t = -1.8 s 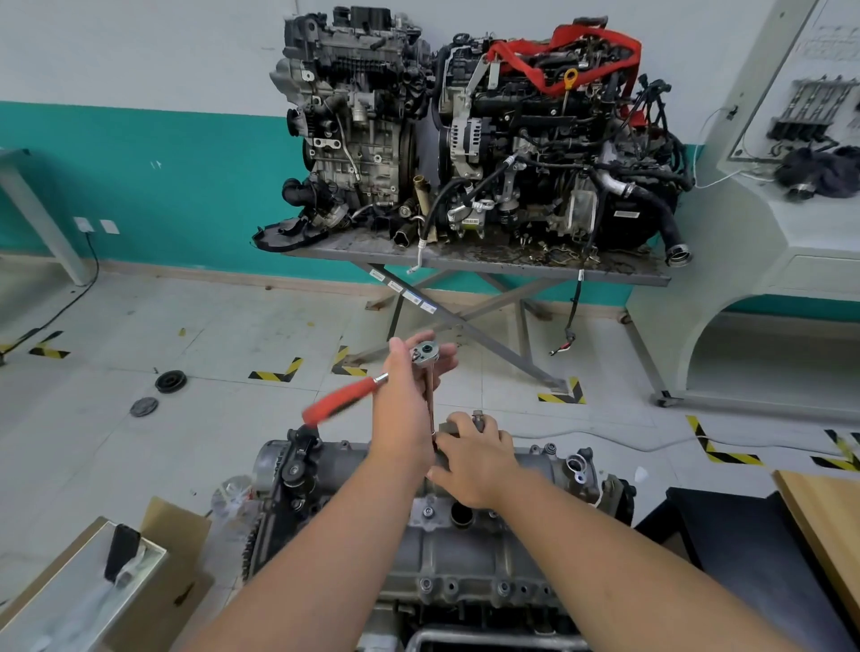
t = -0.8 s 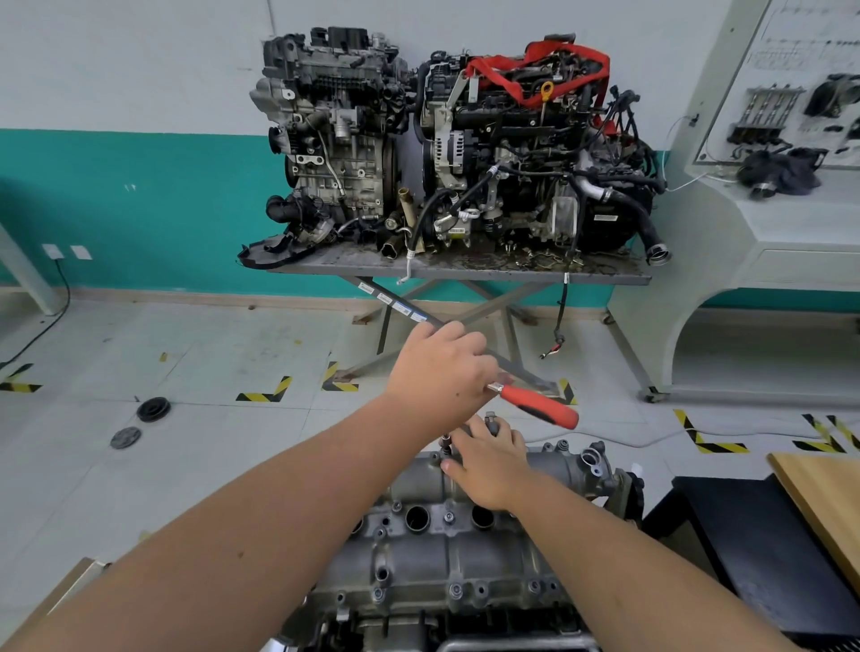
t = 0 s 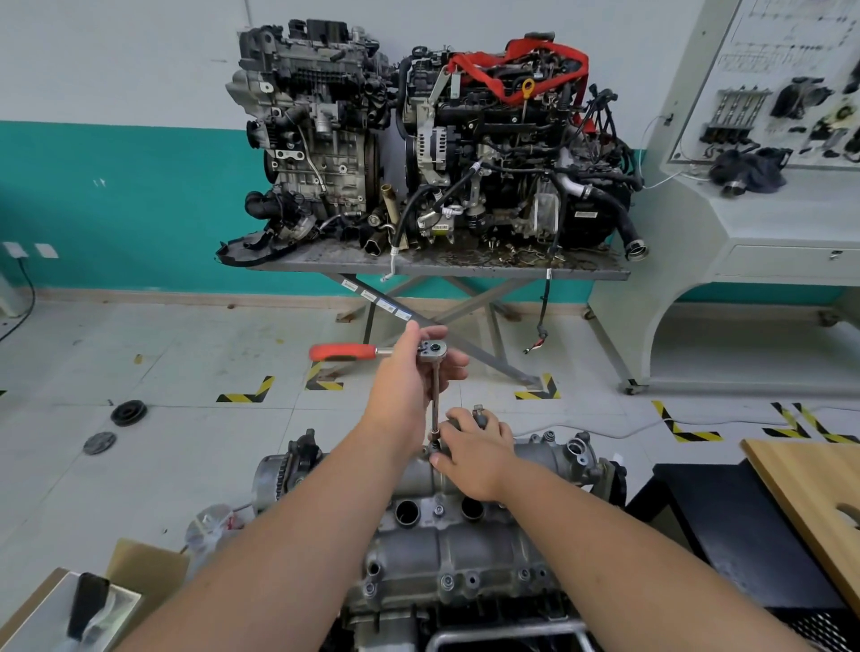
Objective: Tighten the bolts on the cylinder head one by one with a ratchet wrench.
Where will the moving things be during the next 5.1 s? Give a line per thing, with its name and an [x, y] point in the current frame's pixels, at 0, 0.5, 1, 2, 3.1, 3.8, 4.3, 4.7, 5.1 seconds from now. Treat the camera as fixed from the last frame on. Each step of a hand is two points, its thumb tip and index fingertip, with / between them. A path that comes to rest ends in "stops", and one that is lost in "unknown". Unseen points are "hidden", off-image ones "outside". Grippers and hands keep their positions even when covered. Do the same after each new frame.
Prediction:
red-handled ratchet wrench with extension: [376, 352] [471, 332] [414, 390] [482, 405] [439, 320] [469, 407] [400, 326] [458, 323] [462, 327]
left hand: [415, 326]/[446, 337] [464, 338]/[448, 355] [433, 336]/[448, 329] [483, 384]/[450, 387] [447, 331]/[440, 354] [490, 379]/[472, 360] [423, 317]/[448, 336] [458, 325]/[471, 344] [462, 335]/[465, 359]

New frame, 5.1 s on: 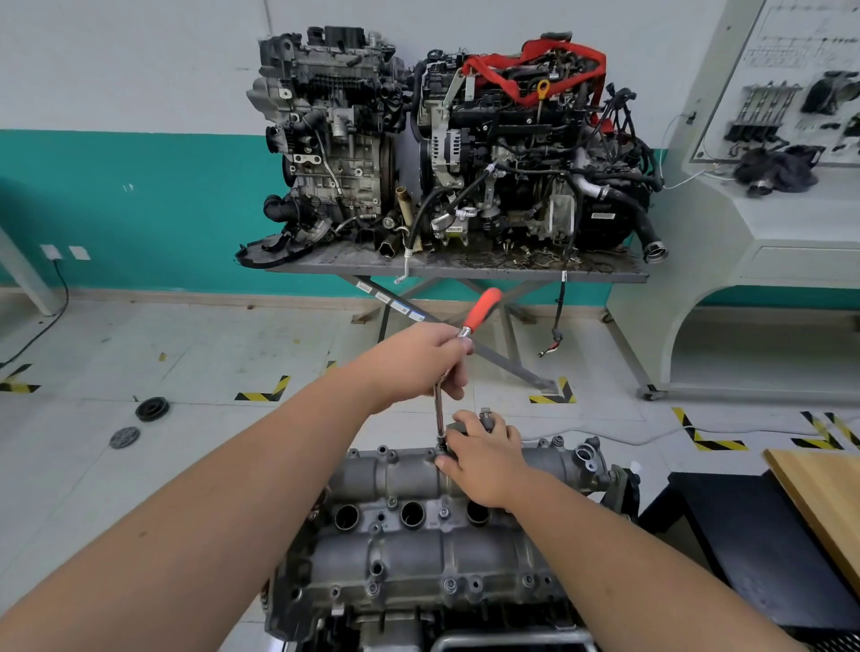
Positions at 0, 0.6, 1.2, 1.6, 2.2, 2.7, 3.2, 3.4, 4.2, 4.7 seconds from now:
red-handled ratchet wrench with extension: [468, 329] [443, 390] [446, 321] [497, 396] [393, 352] [473, 338] [480, 379] [427, 385] [487, 345] [436, 386]
left hand: [467, 338]/[470, 362] [466, 351]/[463, 342] [455, 341]/[459, 360] [499, 380]/[458, 382] [436, 326]/[466, 345] [470, 352]/[458, 366] [492, 358]/[467, 352] [448, 337]/[468, 329] [479, 340]/[456, 349] [456, 337]/[468, 344]

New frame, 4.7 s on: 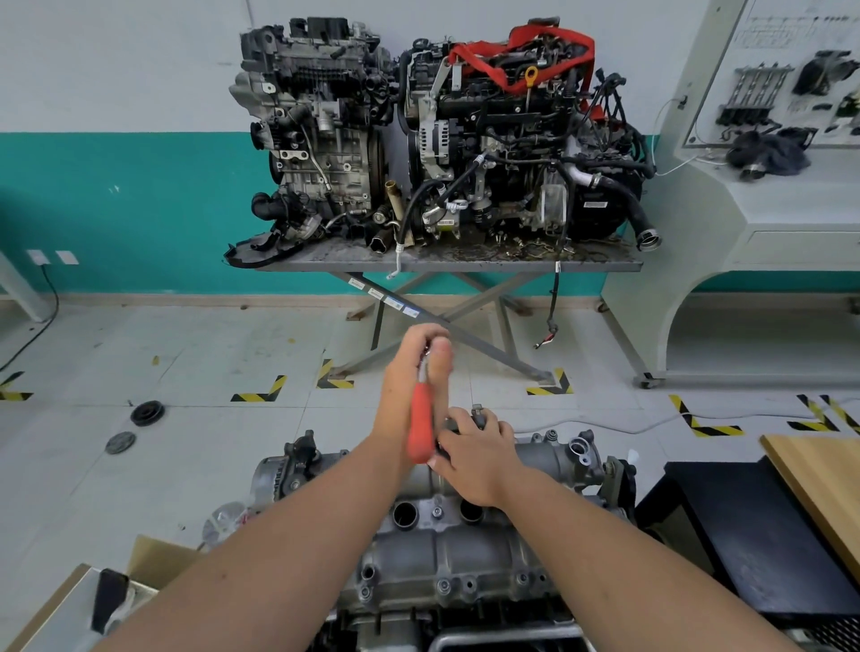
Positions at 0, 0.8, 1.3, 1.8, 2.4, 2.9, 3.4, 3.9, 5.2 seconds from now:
red-handled ratchet wrench with extension: [422, 384] [485, 350] [402, 375] [443, 316] [468, 372] [401, 318] [484, 349] [436, 380] [478, 382]
left hand: [441, 334]/[454, 340] [478, 357]/[448, 365] [425, 321]/[446, 322] [448, 340]/[451, 353] [470, 348]/[457, 344] [434, 323]/[440, 334] [474, 351]/[449, 357] [452, 333]/[460, 323] [491, 360]/[445, 365]

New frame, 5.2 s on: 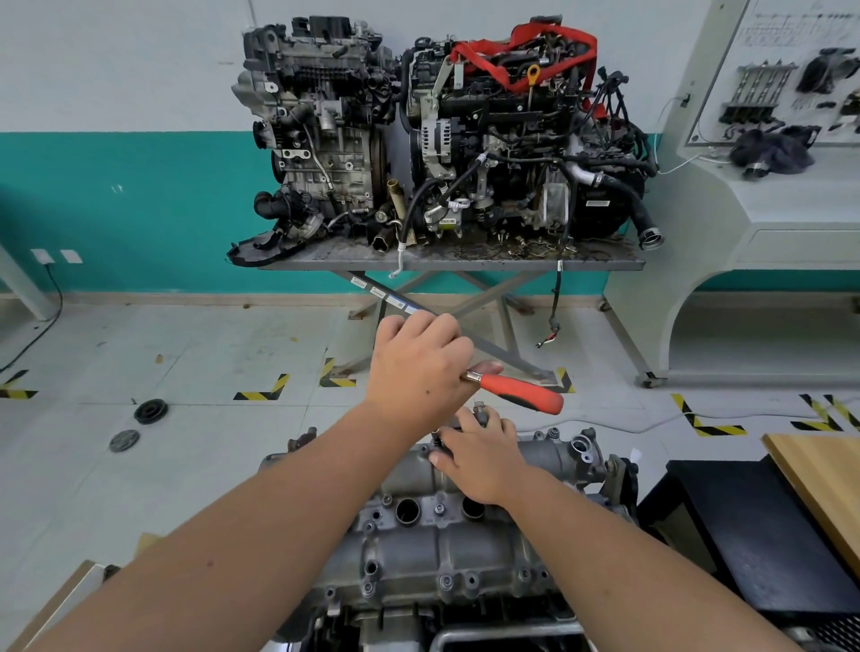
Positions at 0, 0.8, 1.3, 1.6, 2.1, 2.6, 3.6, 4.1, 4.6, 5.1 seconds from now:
red-handled ratchet wrench with extension: [480, 379] [430, 303] [493, 356] [489, 382] [375, 343] [409, 317] [457, 380] [441, 310] [483, 366] [383, 351]
left hand: [493, 357]/[447, 362] [437, 310]/[439, 331] [482, 358]/[464, 353] [503, 370]/[465, 355] [390, 315]/[460, 324] [445, 311]/[453, 357] [472, 329]/[469, 338] [448, 332]/[451, 340] [490, 344]/[451, 358] [426, 315]/[457, 327]

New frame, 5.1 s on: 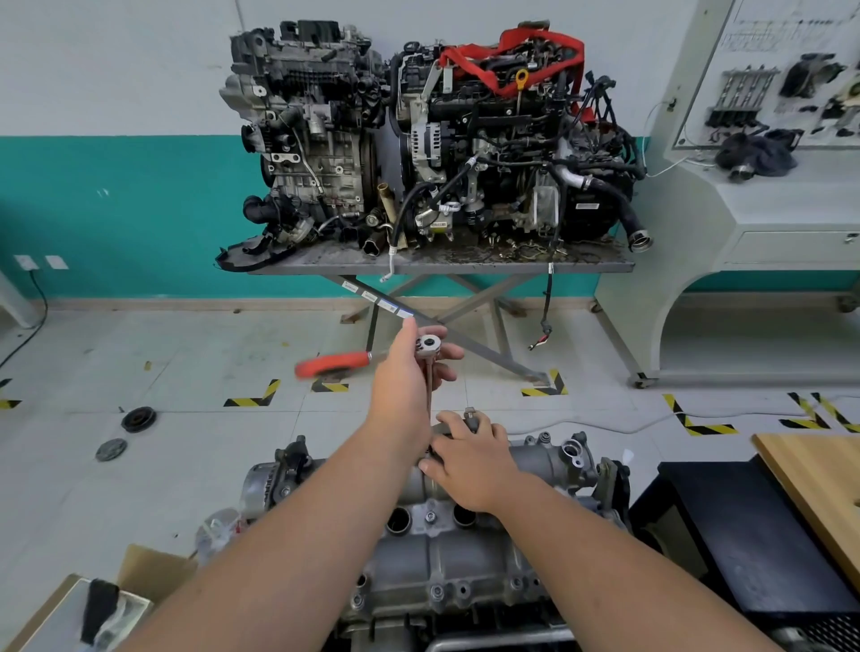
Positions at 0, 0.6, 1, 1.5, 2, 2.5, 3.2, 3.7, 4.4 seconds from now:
red-handled ratchet wrench with extension: [371, 358] [478, 350] [434, 383] [387, 330] [484, 353] [440, 382] [420, 321] [457, 380] [407, 321]
left hand: [414, 321]/[445, 333] [469, 351]/[442, 356] [450, 340]/[459, 339] [431, 321]/[441, 340] [476, 354]/[452, 362] [452, 353]/[422, 335] [427, 344]/[432, 354] [458, 352]/[423, 373] [426, 345]/[435, 359]

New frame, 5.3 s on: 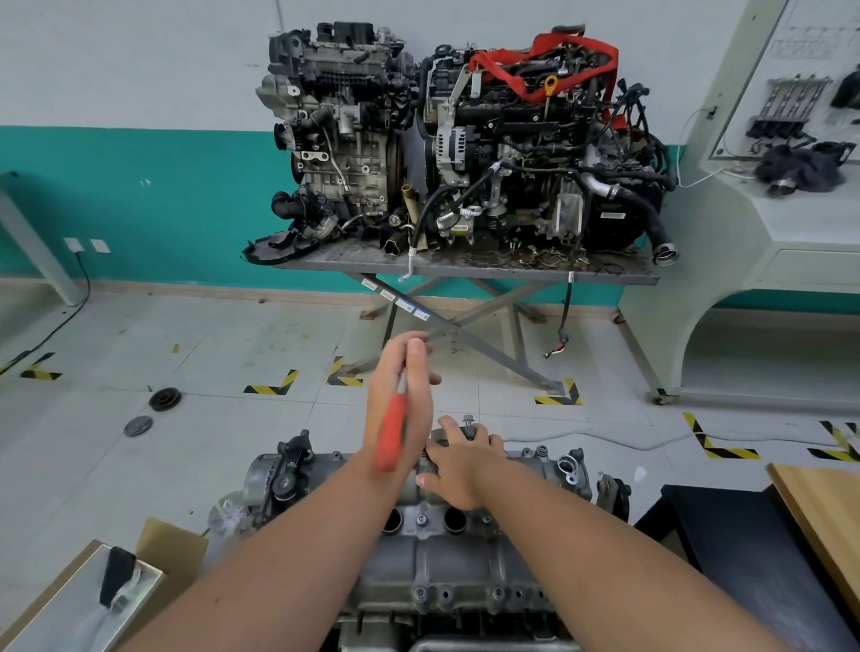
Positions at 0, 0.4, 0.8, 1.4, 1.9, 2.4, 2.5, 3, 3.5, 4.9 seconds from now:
red-handled ratchet wrench with extension: [399, 395] [374, 339] [454, 348] [458, 412] [362, 354] [452, 343] [478, 378] [407, 407] [385, 331] [365, 340]
left hand: [413, 341]/[434, 339] [415, 346]/[422, 360] [446, 362]/[431, 371] [475, 383]/[436, 379] [399, 335]/[437, 354] [447, 356]/[437, 367] [464, 376]/[445, 376] [416, 353]/[430, 349] [409, 332]/[418, 353] [387, 330]/[411, 353]

